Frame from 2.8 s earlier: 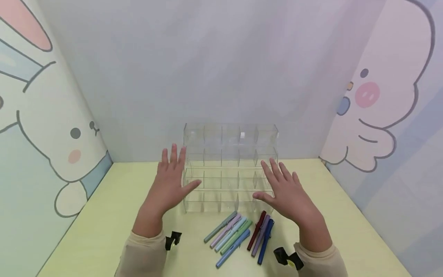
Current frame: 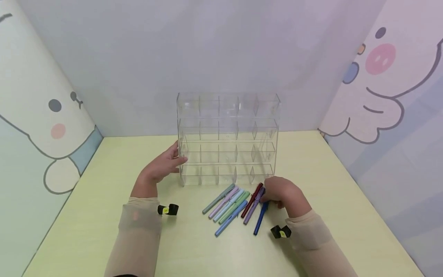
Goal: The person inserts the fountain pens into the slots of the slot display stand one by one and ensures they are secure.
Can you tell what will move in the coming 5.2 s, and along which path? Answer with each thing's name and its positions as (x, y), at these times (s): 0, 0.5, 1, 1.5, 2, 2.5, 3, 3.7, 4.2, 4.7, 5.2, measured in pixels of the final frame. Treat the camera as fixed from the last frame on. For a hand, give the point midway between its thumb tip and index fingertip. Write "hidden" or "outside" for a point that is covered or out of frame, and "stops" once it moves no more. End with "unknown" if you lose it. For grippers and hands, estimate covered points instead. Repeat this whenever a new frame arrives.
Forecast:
dark blue fountain pen: (262, 214) (274, 219) (273, 201) (264, 186) (261, 183) (263, 175) (263, 162) (265, 148) (270, 143) (279, 138) (281, 133)
right hand: (267, 204) (269, 202) (270, 186) (265, 175) (264, 170) (267, 160) (277, 149) (287, 141) (294, 139) (304, 139) (305, 133)

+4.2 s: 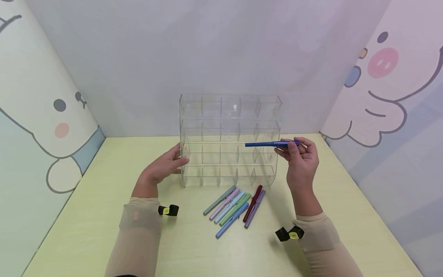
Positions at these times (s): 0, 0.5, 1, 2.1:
dark blue fountain pen: (272, 144) (281, 140) (283, 135) (254, 88)
right hand: (296, 141) (306, 140) (307, 135) (272, 74)

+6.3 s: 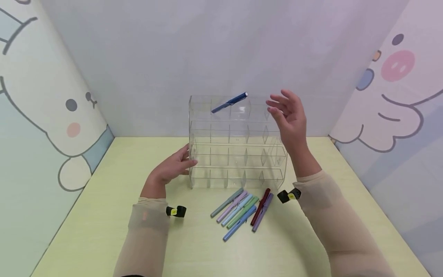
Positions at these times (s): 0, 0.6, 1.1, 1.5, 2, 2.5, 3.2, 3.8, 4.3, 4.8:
purple fountain pen: (263, 212) (263, 212) (263, 212) (263, 212) (263, 212) (263, 212) (263, 212) (266, 216) (278, 217) (281, 211)
right hand: (278, 99) (296, 128) (296, 138) (295, 143) (283, 156) (276, 183) (271, 203) (267, 206) (271, 202) (268, 195)

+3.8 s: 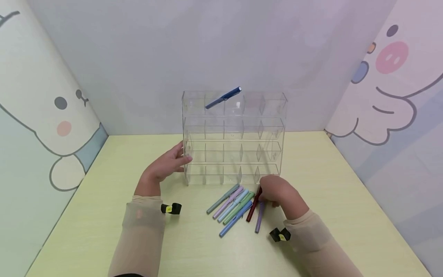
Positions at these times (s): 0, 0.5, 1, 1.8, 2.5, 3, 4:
purple fountain pen: (261, 212) (273, 213) (277, 207) (273, 187) (274, 155) (272, 131) (275, 84)
right hand: (263, 202) (267, 198) (264, 191) (267, 173) (286, 140) (287, 116) (294, 65)

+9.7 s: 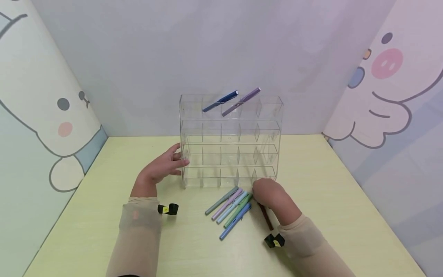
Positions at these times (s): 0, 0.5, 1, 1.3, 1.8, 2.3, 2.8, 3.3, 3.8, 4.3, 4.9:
dark red fountain pen: (264, 212) (262, 200) (259, 189) (255, 176) (265, 152) (277, 139) (288, 107) (288, 89) (280, 92) (265, 100) (261, 102)
right hand: (259, 197) (259, 198) (253, 181) (254, 166) (278, 142) (298, 129) (310, 95) (310, 75) (300, 78) (284, 86) (280, 89)

